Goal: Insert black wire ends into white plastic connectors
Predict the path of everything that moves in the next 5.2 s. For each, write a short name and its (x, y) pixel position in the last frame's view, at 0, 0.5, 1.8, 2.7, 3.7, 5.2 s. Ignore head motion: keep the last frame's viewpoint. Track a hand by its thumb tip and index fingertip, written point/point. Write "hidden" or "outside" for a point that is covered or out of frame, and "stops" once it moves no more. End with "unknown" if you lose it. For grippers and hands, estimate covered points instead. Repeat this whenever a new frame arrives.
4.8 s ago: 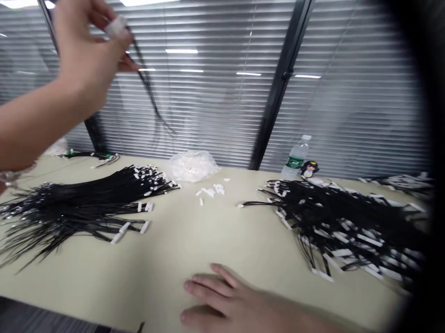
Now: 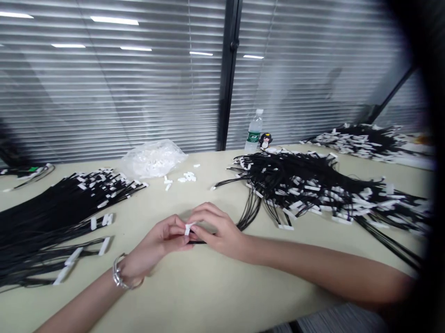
black wire bundle with white end connector: (243, 224) (243, 225) (217, 235) (219, 231) (224, 223) (246, 228)
small white plastic connector: (191, 225) (192, 223) (185, 224) (182, 223) (179, 219) (188, 230)
left hand: (190, 238)/(187, 234) (191, 237)/(189, 234) (184, 231)/(190, 222) (184, 227)/(183, 224) (182, 224)/(177, 219) (194, 238)/(185, 229)
right hand: (195, 229)/(188, 225) (193, 226)/(193, 222) (193, 230)/(195, 231) (203, 223)/(194, 224) (252, 158)/(251, 155) (201, 223)/(199, 226)

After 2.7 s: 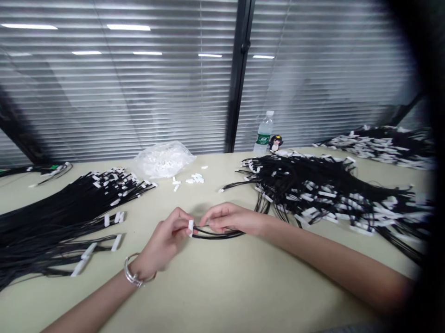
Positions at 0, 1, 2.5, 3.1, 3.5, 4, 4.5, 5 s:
black wire bundle with white end connector: (228, 235) (233, 227) (257, 233) (260, 232) (260, 227) (238, 248) (235, 239) (259, 228)
small white plastic connector: (191, 225) (188, 220) (197, 232) (200, 234) (199, 233) (198, 241) (193, 229) (196, 233)
left hand: (193, 228)/(192, 226) (191, 225)/(186, 220) (202, 240)/(194, 231) (203, 242)/(199, 231) (203, 241)/(197, 232) (198, 244)/(192, 244) (198, 235)/(190, 228) (199, 238)/(192, 234)
right hand: (212, 226)/(203, 226) (262, 161)/(261, 158) (210, 225)/(208, 228) (208, 236)/(208, 231) (209, 229)/(206, 226) (231, 190)/(228, 200) (229, 206)/(226, 200) (215, 233)/(214, 238)

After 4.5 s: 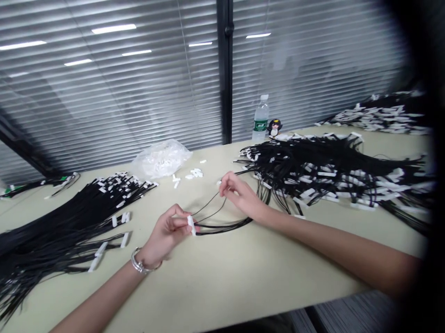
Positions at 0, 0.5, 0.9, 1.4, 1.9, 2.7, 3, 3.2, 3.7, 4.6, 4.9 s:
black wire bundle with white end connector: (231, 227) (253, 214) (252, 214) (231, 224) (234, 222) (252, 214) (252, 214) (253, 214) (254, 213) (227, 234) (236, 232)
right hand: (224, 196)/(221, 191) (211, 223)/(210, 227) (209, 226)/(210, 229) (235, 167)/(225, 158) (254, 147)/(253, 147) (207, 218)/(207, 219) (207, 219)/(208, 220) (208, 220)/(208, 221) (208, 218)/(210, 220) (213, 204)/(213, 201) (226, 183)/(228, 193)

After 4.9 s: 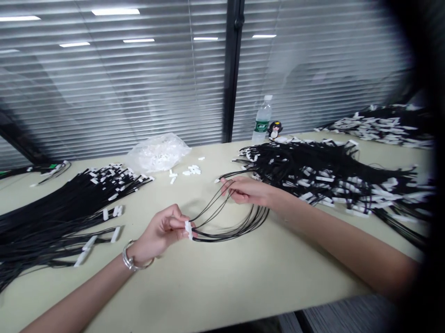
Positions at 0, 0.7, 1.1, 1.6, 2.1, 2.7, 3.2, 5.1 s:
black wire bundle with white end connector: (233, 232) (230, 222) (220, 207) (221, 203) (228, 212) (225, 221) (219, 236) (234, 227)
small white plastic connector: (188, 226) (184, 217) (187, 222) (187, 221) (179, 211) (182, 215) (190, 221) (191, 223)
left hand: (191, 232)/(183, 225) (187, 224)/(182, 215) (190, 228)/(184, 221) (191, 227)/(185, 222) (183, 216)/(177, 208) (187, 221)/(181, 212) (194, 229)/(188, 219) (191, 229)/(185, 223)
right hand: (225, 181)/(226, 192) (223, 184)/(224, 177) (202, 227)/(205, 231) (202, 224)/(204, 226) (244, 156)/(239, 154) (220, 184)/(219, 182) (206, 214)/(204, 216) unknown

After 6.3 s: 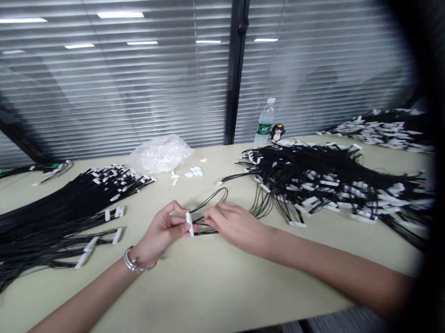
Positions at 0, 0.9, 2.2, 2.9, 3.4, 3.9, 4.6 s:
black wire bundle with white end connector: (221, 199) (227, 225) (219, 230) (222, 231) (215, 236) (215, 236) (234, 238)
small white plastic connector: (188, 218) (189, 217) (190, 219) (192, 219) (196, 224) stops
left hand: (194, 223)/(188, 215) (193, 223)/(189, 215) (195, 225)/(189, 216) (195, 226)/(191, 217) (199, 232)/(196, 223) (198, 232)/(197, 221) (196, 231)/(197, 222)
right hand: (210, 220)/(208, 223) (228, 183)/(224, 178) (216, 216)/(216, 215) (218, 215)/(217, 219) (213, 218)/(213, 223) (208, 222)/(211, 220) (225, 188)/(219, 188)

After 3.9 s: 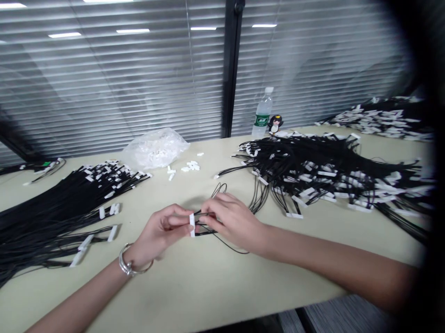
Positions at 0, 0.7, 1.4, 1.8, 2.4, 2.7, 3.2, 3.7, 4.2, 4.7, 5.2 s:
black wire bundle with white end connector: (211, 231) (230, 233) (215, 193) (218, 193) (223, 215) (223, 216) (211, 204) (213, 201) (224, 216) (221, 221) (215, 236)
small white plastic connector: (192, 220) (189, 221) (181, 210) (185, 211) (180, 209) (179, 208) (179, 209) (179, 209) (178, 210) (182, 213) (189, 222)
left hand: (193, 227)/(193, 217) (191, 227)/(193, 218) (185, 215)/(184, 204) (188, 218)/(187, 206) (184, 212)/(182, 204) (184, 212)/(181, 204) (184, 213)/(181, 204) (185, 213)/(180, 207) (184, 214)/(179, 208) (186, 218)/(182, 212) (194, 229)/(188, 221)
right hand: (204, 217)/(207, 215) (221, 182)/(215, 182) (207, 215)/(207, 218) (207, 215)/(206, 221) (246, 150)/(241, 145) (240, 165)/(232, 162) (218, 243)/(202, 250) (212, 242)/(203, 246) (257, 144)/(247, 147) (222, 183)/(214, 176) (206, 217)/(206, 219)

